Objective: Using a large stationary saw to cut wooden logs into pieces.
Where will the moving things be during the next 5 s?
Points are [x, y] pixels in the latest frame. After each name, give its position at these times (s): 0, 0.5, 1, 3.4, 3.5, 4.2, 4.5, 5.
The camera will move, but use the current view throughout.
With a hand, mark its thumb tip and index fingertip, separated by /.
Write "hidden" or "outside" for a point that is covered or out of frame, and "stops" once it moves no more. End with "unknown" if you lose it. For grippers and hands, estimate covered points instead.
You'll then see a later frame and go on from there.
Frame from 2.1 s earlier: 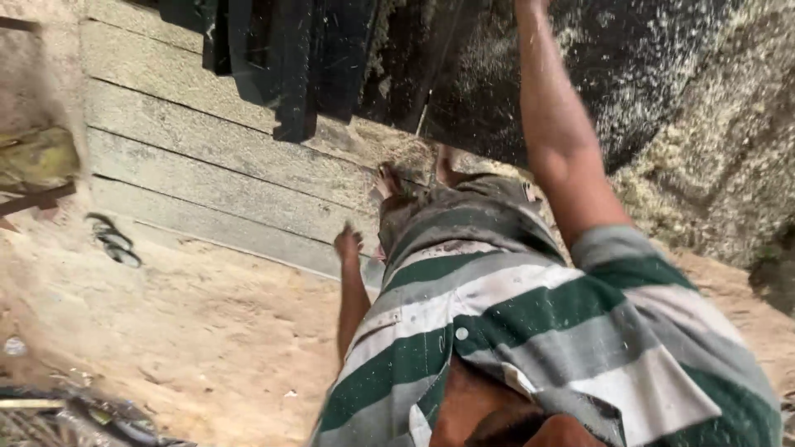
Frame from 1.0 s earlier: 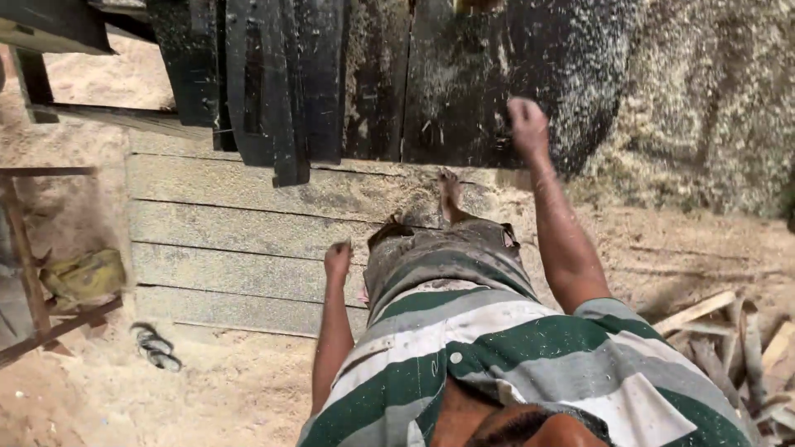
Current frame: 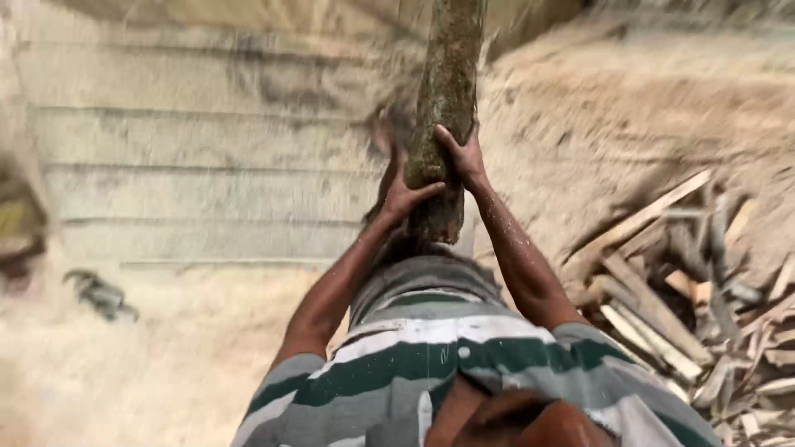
thin bark-covered log: [446, 118] [421, 170] [437, 179] hidden hidden [451, 10] [453, 81] [383, 145]
long black spacer board: hidden hidden hidden [309, 83] [343, 99] [340, 47] stops
left hand: [442, 195]/[418, 159] [423, 250]/[404, 222] [437, 251]/[414, 217] [333, 141]/[292, 138] [358, 175]/[334, 174] [413, 172]/[398, 157] [403, 149]/[384, 132] [380, 221]/[383, 210]
right hand: [439, 130]/[463, 113] [415, 202]/[443, 177] [430, 202]/[457, 173] outside [375, 103]/[384, 96] [409, 18]/[420, 2] [431, 69]/[473, 27] [365, 172]/[402, 135]

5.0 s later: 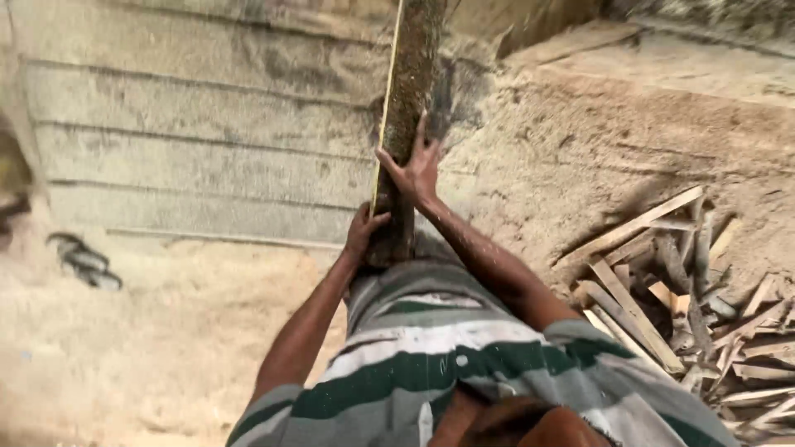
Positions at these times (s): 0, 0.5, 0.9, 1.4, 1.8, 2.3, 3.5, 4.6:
thin bark-covered log: [407, 127] [415, 102] [411, 59] outside [391, 4] hidden hidden hidden
narrow mossy bark slab: [608, 15] [608, 15] [608, 15] [608, 15] [608, 15] [608, 15] [401, 116] [361, 110]
left hand: [390, 218]/[391, 206] [394, 197]/[393, 180] [415, 170]/[373, 130] [412, 68]/[360, 21] [408, 35]/outside [385, 36]/[341, 1] [399, 231]/[367, 174] [376, 185]/[351, 141]
right hand: [380, 158]/[431, 118] [386, 133]/[437, 94] [384, 115]/[437, 81] [373, 11]/[421, 9] outside [524, 143]/[565, 164] [400, 165]/[419, 135] [368, 132]/[385, 101]

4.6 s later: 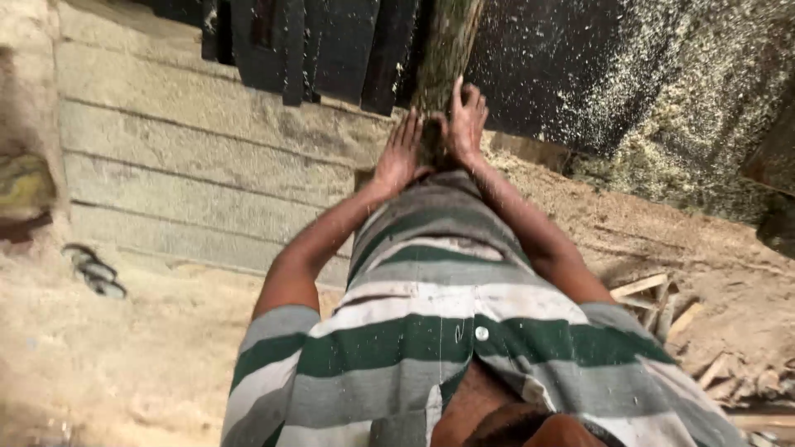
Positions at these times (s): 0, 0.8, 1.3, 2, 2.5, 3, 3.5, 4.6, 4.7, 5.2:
narrow mossy bark slab: [447, 68] [428, 27] outside outside outside outside hidden hidden hidden hidden
thick bark-covered log: hidden hidden hidden hidden hidden [756, 141] [764, 54] outside outside [609, 1]
left hand: [435, 171]/[418, 115] [434, 81]/[415, 25] [384, 87]/[408, 55] [379, 77]/[403, 46] [312, 179]/[305, 186] [361, 168]/[359, 167] [421, 158]/[404, 153] [595, 32]/[551, 1] [588, 36]/[545, 3] [587, 77]/[526, 42]
right hand: [434, 109]/[463, 71] [430, 24]/outside [424, 113]/[444, 76] [472, 156]/[484, 139] unknown

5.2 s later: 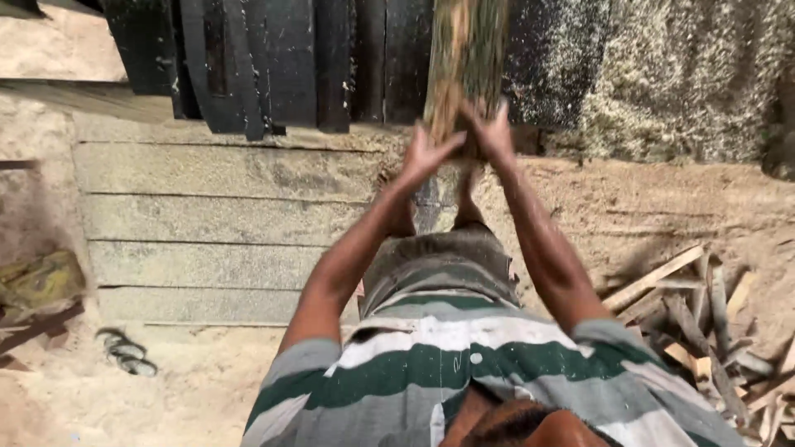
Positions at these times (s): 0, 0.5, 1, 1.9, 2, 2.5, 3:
thick bark-covered log: [467, 77] [471, 115] [435, 181] [461, 186] [466, 189] [469, 159] [460, 118]
left hand: [463, 141]/[416, 119] [455, 170]/[428, 159] [427, 267]/[411, 245] [454, 273]/[433, 250] [460, 272]/[423, 242] [464, 233]/[440, 214] [464, 186]/[431, 172]
right hand: [463, 112]/[511, 103] [475, 158]/[478, 158] [448, 245]/[455, 232] [470, 249]/[475, 236] [474, 247]/[479, 233] [481, 206]/[503, 190] [469, 153]/[494, 136]

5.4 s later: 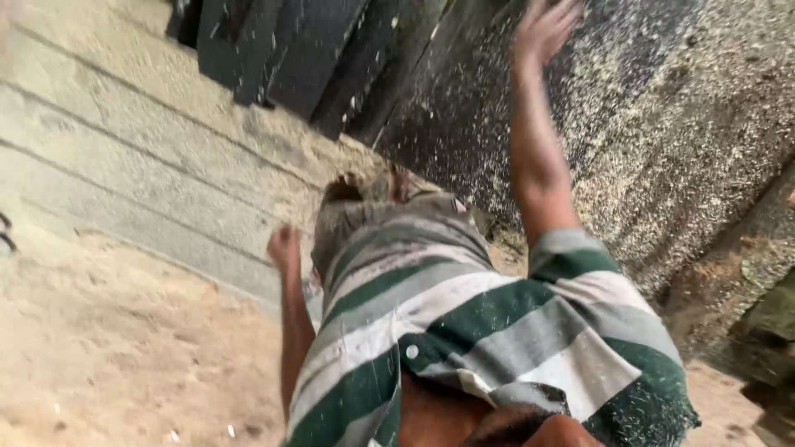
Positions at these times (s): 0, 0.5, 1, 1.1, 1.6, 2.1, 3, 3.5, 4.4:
thick bark-covered log: hidden hidden hidden [521, 166] [492, 253] [405, 243] [393, 236] [403, 191] [433, 121]
left hand: [292, 226]/[292, 227] [307, 289]/[308, 276] [310, 249]/[300, 240] [326, 245]/[318, 236] [448, 284]/[429, 250] [365, 316]/[347, 283] [356, 309]/[342, 268] [380, 268]/[353, 207] [444, 131]/[415, 77]
right hand: outside [582, 218]/[612, 250] [512, 266]/[526, 269] [517, 274]/[529, 275] [520, 289]/[499, 255] [412, 295]/[404, 274] [405, 275]/[404, 261] [376, 218]/[428, 209] [454, 80]/[489, 80]

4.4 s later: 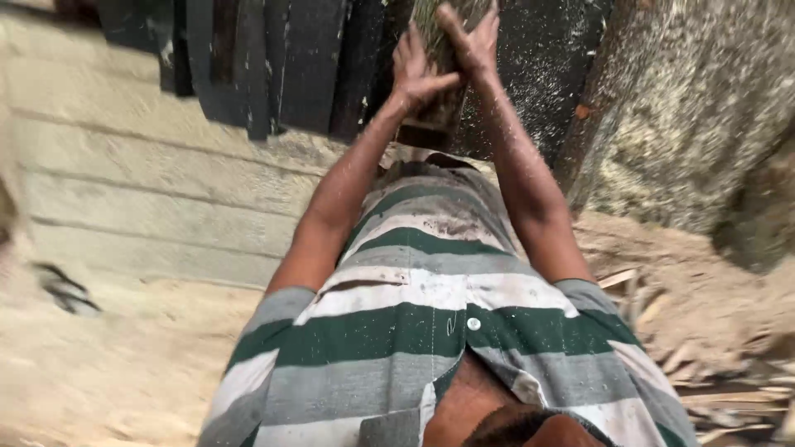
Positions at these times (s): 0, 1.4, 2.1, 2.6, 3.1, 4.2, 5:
thick bark-covered log: [442, 68] hidden hidden [480, 165] [413, 229] [380, 131] [375, 107]
long black spacer board: [360, 68] [336, 77] [334, 92] stops
left hand: [458, 80]/[407, 21] [328, 143]/[317, 150] [349, 225]/[332, 216] [427, 193]/[436, 203] [348, 285]/[381, 277] [381, 255]/[326, 211] [326, 164]/[332, 134]
right hand: [455, 17]/outside [403, 18]/[406, 18] [356, 210]/[351, 195] [524, 189]/[506, 186] [438, 235]/[461, 203] [345, 193]/[405, 165] [357, 155]/[395, 130]

